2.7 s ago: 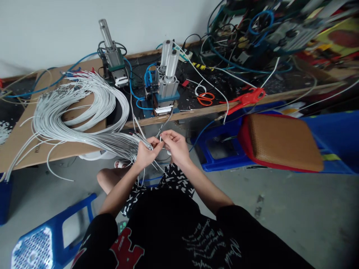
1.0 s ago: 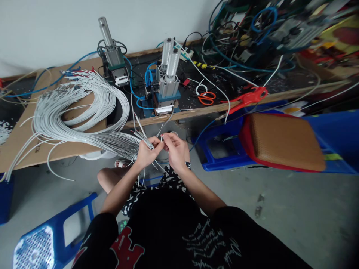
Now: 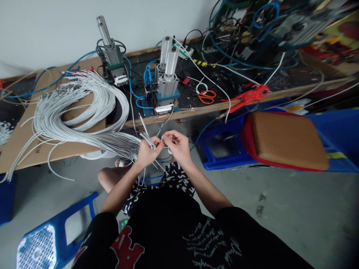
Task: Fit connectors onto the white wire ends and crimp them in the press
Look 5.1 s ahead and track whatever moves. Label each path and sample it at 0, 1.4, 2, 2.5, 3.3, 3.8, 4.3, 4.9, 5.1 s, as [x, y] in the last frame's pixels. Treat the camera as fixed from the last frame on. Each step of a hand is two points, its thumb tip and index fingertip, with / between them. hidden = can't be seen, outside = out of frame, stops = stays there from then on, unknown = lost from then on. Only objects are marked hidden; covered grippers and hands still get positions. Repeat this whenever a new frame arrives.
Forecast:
bunch of white wires: [148, 140] [151, 140] [151, 139] [138, 141] stops
left hand: [166, 142]/[160, 149] [165, 142]/[161, 149] [166, 143]/[163, 145] [162, 140]/[165, 136] stops
right hand: [162, 136]/[163, 138] [165, 135]/[166, 136] [162, 138]/[161, 139] [162, 140]/[162, 146] stops

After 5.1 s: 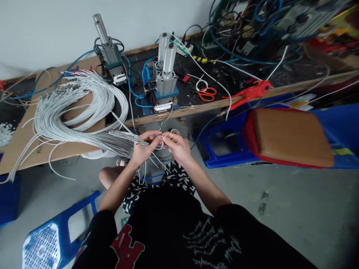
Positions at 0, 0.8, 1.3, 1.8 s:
bunch of white wires: [138, 141] [138, 140] [138, 140] [135, 149]

